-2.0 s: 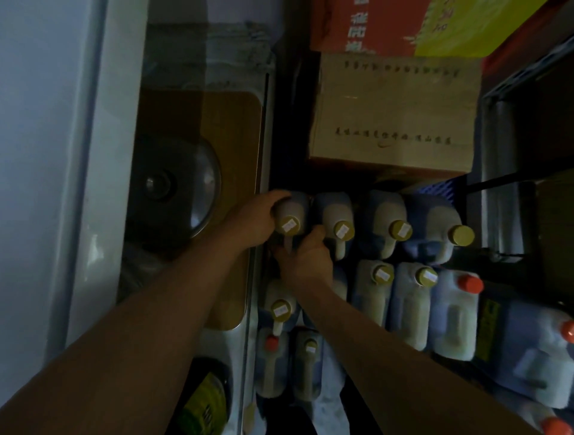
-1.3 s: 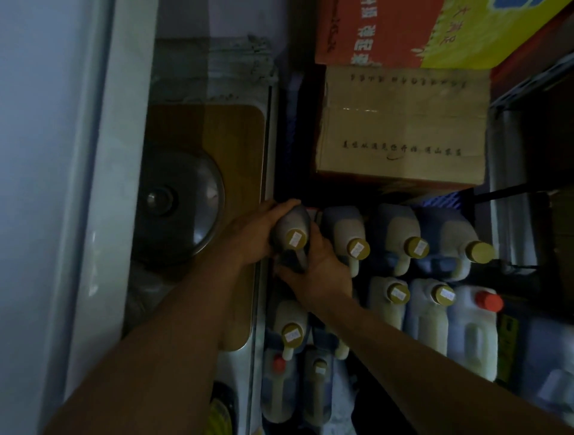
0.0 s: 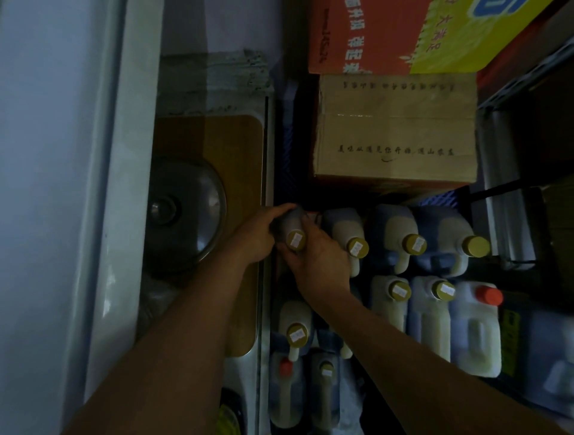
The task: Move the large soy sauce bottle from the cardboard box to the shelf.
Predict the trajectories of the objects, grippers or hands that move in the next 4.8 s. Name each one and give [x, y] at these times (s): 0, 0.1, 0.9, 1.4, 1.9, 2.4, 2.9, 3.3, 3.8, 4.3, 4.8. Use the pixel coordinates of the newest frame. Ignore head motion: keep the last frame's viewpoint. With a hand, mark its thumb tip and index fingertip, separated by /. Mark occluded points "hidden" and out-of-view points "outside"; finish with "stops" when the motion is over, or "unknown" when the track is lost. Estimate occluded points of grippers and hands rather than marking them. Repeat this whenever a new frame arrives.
large soy sauce jug with gold cap: [291, 231] [292, 231] [325, 190] hidden hidden hidden hidden hidden hidden hidden hidden
left hand: [271, 236]/[290, 205] [273, 237]/[290, 203] [328, 253]/[302, 136] unknown
right hand: [281, 241]/[305, 211] [283, 242]/[302, 211] [321, 176]/[297, 131] unknown

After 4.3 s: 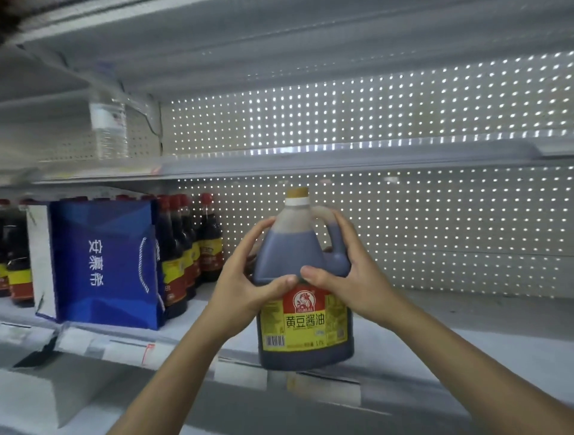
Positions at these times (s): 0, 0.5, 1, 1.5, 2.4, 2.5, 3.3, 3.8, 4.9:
large soy sauce jug with gold cap: [303, 285] [263, 271] [242, 274] [234, 274] [234, 277] [238, 281] [276, 328] hidden hidden
left hand: [295, 279]/[278, 221] [269, 268]/[261, 224] [259, 275]/[255, 232] [253, 274]/[251, 233] [249, 278]/[245, 234] [251, 277]/[246, 234] outside unknown
right hand: [303, 270]/[322, 208] [274, 263]/[295, 215] [268, 273]/[288, 227] [264, 274]/[286, 229] [255, 278]/[281, 229] [257, 279]/[281, 228] outside unknown

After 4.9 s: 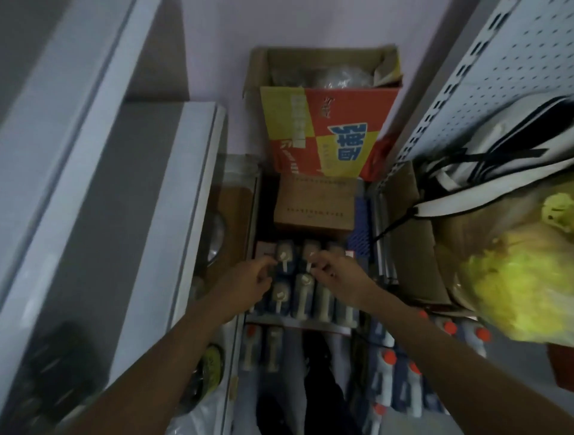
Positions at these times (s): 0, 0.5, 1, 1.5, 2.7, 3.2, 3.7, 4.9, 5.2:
large soy sauce jug with gold cap: [285, 257] [285, 257] [282, 254] [270, 256] hidden hidden hidden hidden hidden
left hand: [270, 278]/[278, 263] [274, 255]/[279, 243] [279, 255]/[290, 238] [265, 268]/[267, 244] unknown
right hand: [313, 269]/[310, 262] [286, 267]/[293, 254] [279, 264]/[289, 250] [271, 270]/[278, 247] unknown

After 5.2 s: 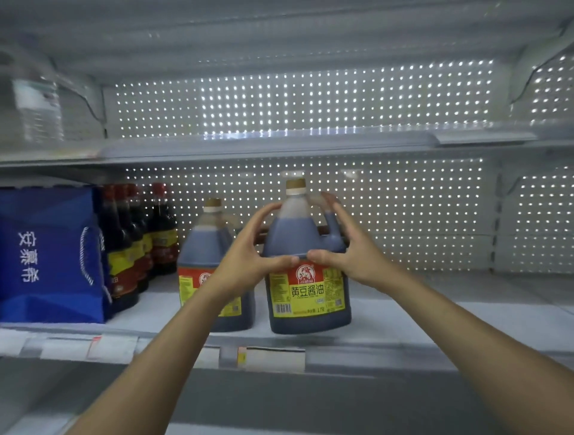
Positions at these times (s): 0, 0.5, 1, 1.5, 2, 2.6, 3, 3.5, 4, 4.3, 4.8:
large soy sauce jug with gold cap: [306, 262] [296, 273] [298, 274] [302, 273] [302, 274] [289, 266] stops
left hand: [302, 258]/[284, 203] [294, 261]/[288, 213] [288, 270]/[278, 213] [294, 266]/[280, 213] [298, 265]/[281, 218] [389, 293]/[378, 254] outside outside outside outside outside
right hand: [307, 255]/[325, 191] [301, 260]/[319, 208] [295, 268]/[315, 212] [306, 268]/[316, 216] [305, 264]/[320, 212] [444, 309]/[446, 258] outside outside unknown

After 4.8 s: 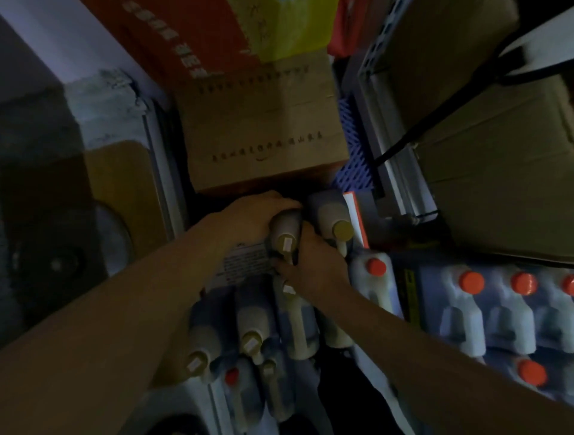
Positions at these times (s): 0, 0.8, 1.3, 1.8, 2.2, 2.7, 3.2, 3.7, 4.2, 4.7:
large soy sauce jug with gold cap: [286, 233] [252, 237] hidden hidden hidden hidden hidden hidden hidden hidden
left hand: [280, 222]/[297, 200] [255, 263]/[239, 223] unknown
right hand: [272, 257]/[298, 223] [256, 261]/[262, 217] unknown

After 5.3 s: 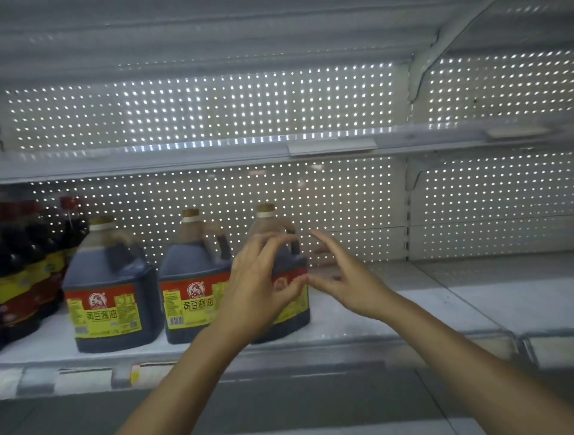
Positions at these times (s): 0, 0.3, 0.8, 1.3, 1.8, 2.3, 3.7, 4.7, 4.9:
left hand: [305, 276]/[296, 237] [474, 314]/[460, 268] outside outside outside outside outside outside outside
right hand: [304, 274]/[310, 227] [496, 316]/[484, 274] outside outside outside outside outside outside outside

